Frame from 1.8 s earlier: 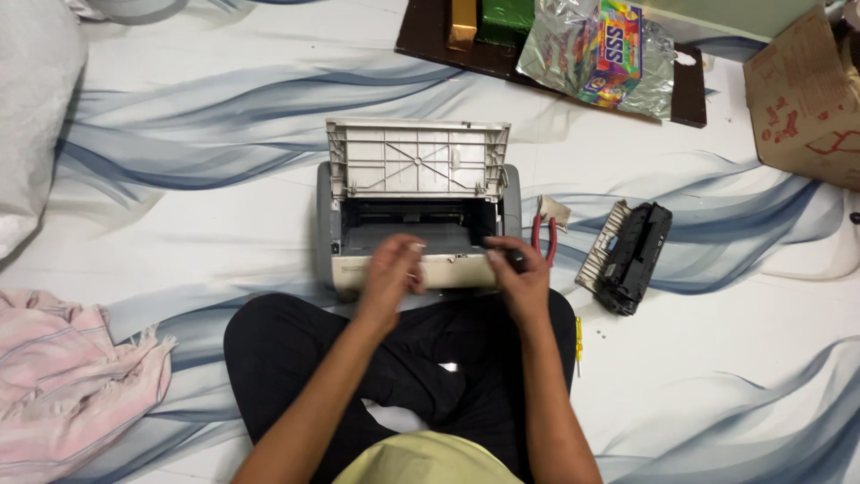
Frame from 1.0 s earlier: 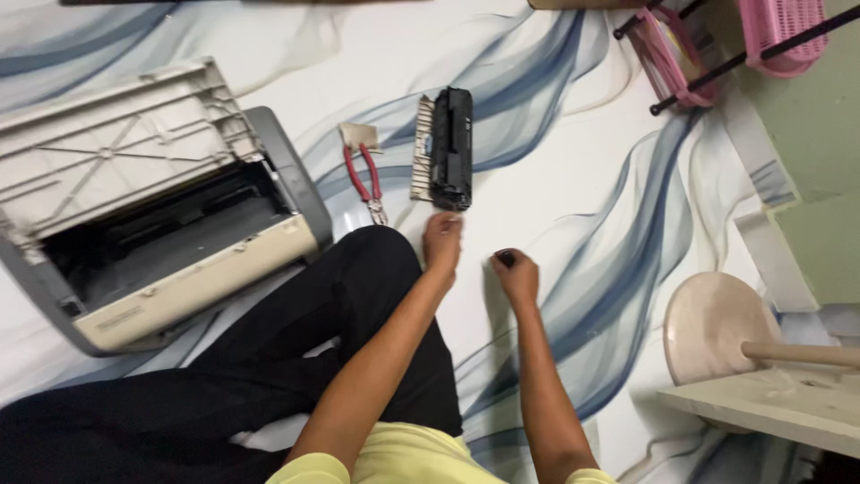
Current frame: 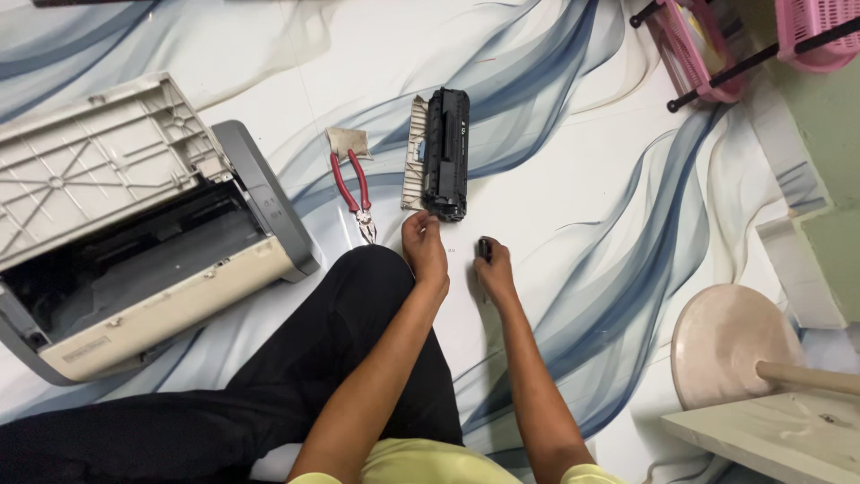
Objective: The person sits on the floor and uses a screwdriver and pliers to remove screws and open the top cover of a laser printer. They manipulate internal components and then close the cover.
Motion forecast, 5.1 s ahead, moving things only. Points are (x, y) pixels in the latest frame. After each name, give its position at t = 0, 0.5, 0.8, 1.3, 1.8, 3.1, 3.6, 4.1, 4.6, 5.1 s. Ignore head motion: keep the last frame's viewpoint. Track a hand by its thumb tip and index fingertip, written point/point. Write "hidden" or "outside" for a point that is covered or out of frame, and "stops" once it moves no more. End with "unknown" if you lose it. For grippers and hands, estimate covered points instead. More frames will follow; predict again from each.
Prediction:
beige and grey laser printer with hinged cover: (141, 253) (141, 253) (141, 253) (188, 238) (160, 245) (161, 250) (149, 255) (149, 258) (173, 245) (159, 254)
black-handled screwdriver: (484, 251) (483, 286) stops
left hand: (436, 219)/(430, 213) (434, 233)/(442, 228) (44, 191)/(62, 185) (35, 195)/(42, 181) (8, 211)/(27, 196) (8, 221)/(26, 207) outside (14, 268)/(22, 242) (9, 190)/(3, 184) (10, 243)/(20, 222)
right hand: (477, 256)/(483, 238) (468, 248)/(488, 233) (334, 142)/(335, 125) (278, 120)/(285, 123) (272, 139)/(273, 134) (281, 142)/(284, 130) (279, 151)/(281, 140) (283, 169)/(276, 154) (276, 127)/(280, 119) (290, 152)/(286, 143)

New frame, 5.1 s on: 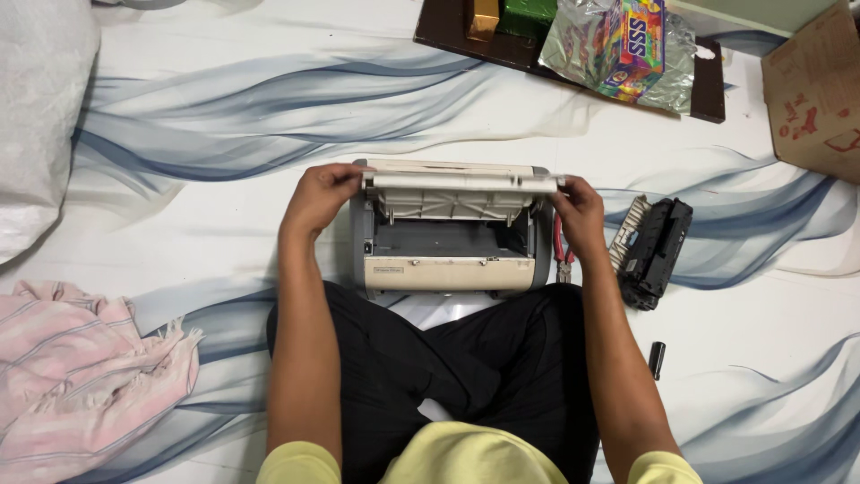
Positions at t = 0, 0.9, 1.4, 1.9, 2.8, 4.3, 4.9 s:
left hand: (359, 182)/(368, 171) (376, 215)/(361, 229) (364, 183)/(359, 207) (361, 181)/(366, 189) (349, 153)/(357, 158) (367, 201)/(368, 201) (351, 157)/(356, 153)
right hand: (552, 191)/(550, 183) (545, 217)/(536, 223) (562, 182)/(546, 211) (545, 212)/(541, 192) (536, 215)/(540, 199) (548, 216)/(546, 205) (535, 215)/(533, 197)

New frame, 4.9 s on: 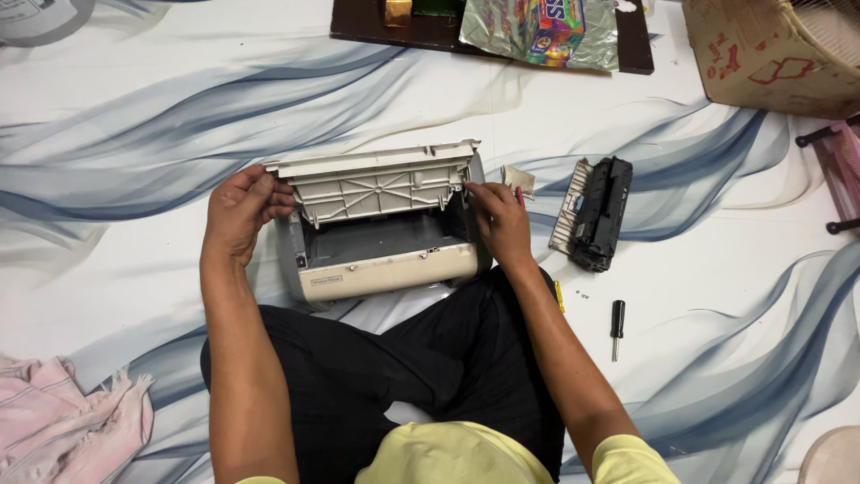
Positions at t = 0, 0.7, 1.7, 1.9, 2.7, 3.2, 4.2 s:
left hand: (270, 177)/(277, 171) (278, 190)/(283, 179) (289, 218)/(298, 201) (291, 228)/(301, 209) (302, 244)/(300, 234) (313, 257)/(309, 250) (321, 255)/(284, 224)
right hand: (476, 206)/(470, 188) (485, 210)/(480, 195) (493, 197)/(488, 194) (477, 213)/(477, 192) (510, 204)/(506, 198) (476, 220)/(497, 193) (466, 226)/(488, 198)

